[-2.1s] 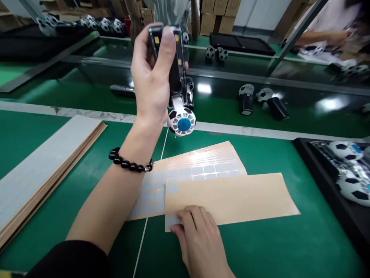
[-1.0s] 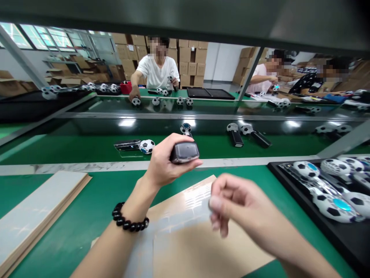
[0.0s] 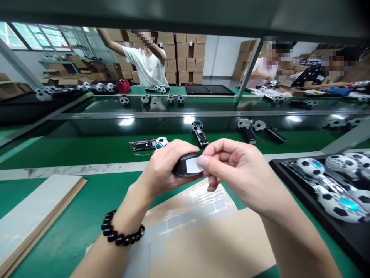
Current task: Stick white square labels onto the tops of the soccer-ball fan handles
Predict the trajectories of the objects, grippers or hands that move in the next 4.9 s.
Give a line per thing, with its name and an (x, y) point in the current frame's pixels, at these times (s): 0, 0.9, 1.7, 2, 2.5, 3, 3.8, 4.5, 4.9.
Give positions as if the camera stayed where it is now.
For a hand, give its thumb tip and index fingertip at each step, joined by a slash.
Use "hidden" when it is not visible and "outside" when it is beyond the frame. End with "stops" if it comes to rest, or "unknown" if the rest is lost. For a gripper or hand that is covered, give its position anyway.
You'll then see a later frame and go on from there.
soccer-ball handheld fan: (186, 165) (187, 166) (209, 155) (161, 126) (166, 126) stops
soccer-ball handheld fan: (149, 144) (149, 144) (149, 144) (149, 144) (198, 137) (151, 175) (104, 219) hidden hidden
soccer-ball handheld fan: (199, 132) (199, 132) (199, 132) (226, 128) (242, 150) (251, 175) stops
white square label: (194, 165) (194, 166) (189, 164) (152, 129) hidden hidden hidden hidden hidden
left hand: (208, 173)/(201, 156) (210, 177)/(202, 156) (205, 174)/(201, 157) (164, 134)/(159, 125) (182, 145)/(177, 137) (159, 119)/(170, 130) (160, 136)/(157, 126) (174, 159)/(171, 134) (174, 162)/(170, 138)
right hand: (190, 163)/(202, 165) (191, 164)/(202, 165) (188, 150)/(184, 154) (221, 139)/(223, 133) (248, 165)/(247, 154) (235, 190)/(229, 182) (190, 245)/(186, 252) (174, 253)/(162, 249) (168, 260)/(166, 263)

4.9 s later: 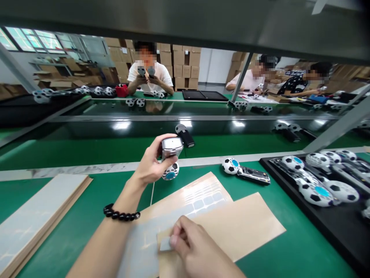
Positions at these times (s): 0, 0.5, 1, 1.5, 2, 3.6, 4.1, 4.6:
soccer-ball handheld fan: (171, 154) (176, 151) (182, 158) (186, 165) (187, 167) (178, 135) (206, 132) (206, 132)
tan label backing sheet: (225, 232) (225, 232) (225, 232) (225, 232) (225, 232) (206, 225) hidden hidden
white square label: (166, 244) (205, 147) (197, 151) (192, 165) (193, 167) hidden hidden hidden
left hand: (179, 157)/(175, 138) (186, 156)/(177, 135) (196, 159)/(188, 147) (198, 172)/(199, 159) (200, 173)/(199, 162) (186, 145)/(183, 138) (179, 177)/(177, 167) (220, 254)/(221, 226)
right hand: (174, 245)/(173, 247) (208, 142)/(215, 149) (195, 153)/(205, 152) (194, 167)/(201, 165) (194, 169)/(202, 166) (261, 231)/(261, 216) unknown

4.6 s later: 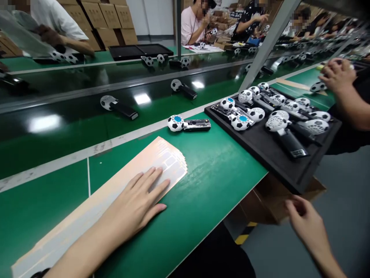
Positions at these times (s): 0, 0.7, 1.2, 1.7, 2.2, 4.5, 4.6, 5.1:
soccer-ball handheld fan: (188, 124) (188, 124) (188, 124) (155, 113) outside (63, 123) (113, 109) (139, 95)
soccer-ball handheld fan: hidden (1, 111) (1, 111) (1, 111) (1, 111) (1, 111) (1, 111) (103, 100)
white square label: hidden hidden (206, 154) (201, 114) (26, 100) (91, 130) hidden hidden
left hand: (165, 203)/(169, 181) (171, 187)/(174, 171) (176, 161)/(174, 164) (168, 121)/(166, 107) (78, 116)/(53, 101) unknown
right hand: (273, 195)/(266, 198) (182, 172)/(180, 174) (205, 150)/(208, 157) (202, 115)/(209, 115) (28, 94)/(45, 96) (76, 137)/(72, 123) (119, 114)/(111, 102) (157, 145)/(156, 147)

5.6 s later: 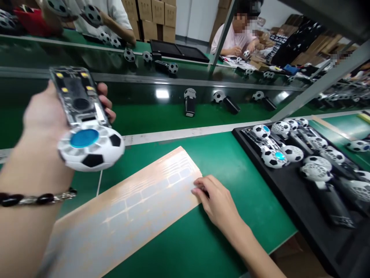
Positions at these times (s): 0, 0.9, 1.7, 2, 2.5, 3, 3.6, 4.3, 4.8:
soccer-ball handheld fan: (84, 120) (135, 143) hidden hidden hidden hidden hidden hidden hidden
white square label: hidden (199, 204) (190, 157) (141, 146) (142, 145) (143, 146) (141, 146) (137, 148) (137, 148)
left hand: (48, 76)/(95, 86) (179, 148)/(168, 131) (174, 157)/(168, 140) (157, 150)/(147, 128) (160, 149)/(147, 130) (160, 149)/(148, 129) (159, 147)/(147, 129) (156, 151)/(145, 130) (155, 148)/(145, 131)
right hand: (197, 188)/(193, 189) (210, 207)/(199, 214) (189, 153)/(193, 145) (127, 134)/(133, 143) (129, 135)/(133, 141) (132, 138)/(136, 144) (133, 134)/(137, 144) (128, 137)/(132, 144) (130, 138)/(129, 152)

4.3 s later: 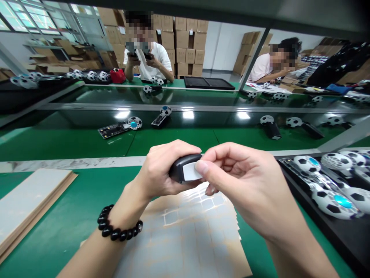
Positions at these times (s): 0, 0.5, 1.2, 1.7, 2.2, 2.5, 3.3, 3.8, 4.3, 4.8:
soccer-ball handheld fan: (184, 169) (184, 170) (200, 163) (246, 131) stops
soccer-ball handheld fan: (162, 116) (162, 116) (162, 116) (185, 116) (178, 132) (195, 156) (201, 164) (195, 160) (199, 163) (200, 163)
white square label: (191, 171) (191, 171) (195, 166) (217, 141) hidden hidden hidden hidden hidden hidden
white square label: hidden hidden hidden hidden hidden hidden (274, 206) (205, 162) (204, 165) (205, 165)
left hand: (210, 177)/(202, 159) (209, 175)/(202, 160) (209, 191)/(176, 125) (190, 127)/(186, 120) (167, 108)/(174, 114) (185, 122)/(195, 127) (216, 168)/(206, 152) (216, 170)/(208, 153) (221, 174)/(214, 155) (220, 175)/(214, 156)
right hand: (195, 166)/(201, 172) (196, 166)/(199, 178) (188, 167)/(183, 155) (220, 153)/(216, 147) (237, 231)/(231, 227) (236, 230)/(231, 229) (276, 206)/(273, 218) (201, 161)/(216, 160) (202, 162)/(216, 164) (203, 162)/(217, 163)

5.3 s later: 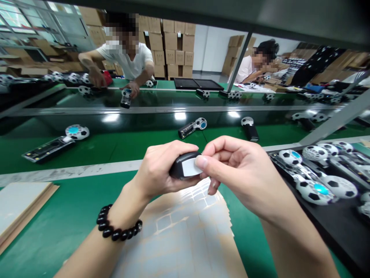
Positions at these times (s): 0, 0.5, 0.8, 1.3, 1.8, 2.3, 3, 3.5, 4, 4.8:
soccer-ball handheld fan: (183, 165) (192, 167) (188, 148) (180, 123) stops
soccer-ball handheld fan: (193, 128) (193, 128) (193, 128) (206, 124) (240, 168) (248, 178) (240, 181) (238, 182) (233, 182) (185, 226)
white square label: (190, 167) (192, 167) (189, 150) hidden hidden hidden hidden hidden hidden hidden
left hand: (210, 174)/(202, 157) (204, 178)/(201, 160) (194, 159)/(191, 143) (181, 147)/(179, 131) (210, 157)/(197, 142) (212, 170)/(205, 154) (214, 173)/(208, 159) (216, 176)/(211, 163) (214, 176)/(210, 163) (190, 246)/(206, 246)
right hand: (188, 163)/(201, 164) (181, 160)/(192, 151) (194, 138)/(192, 136) (194, 129)/(193, 122) (230, 226)/(227, 226) (230, 226)/(226, 223) (233, 230)/(232, 231) (233, 230)/(229, 227) (248, 251)/(238, 264) (231, 216)/(227, 225)

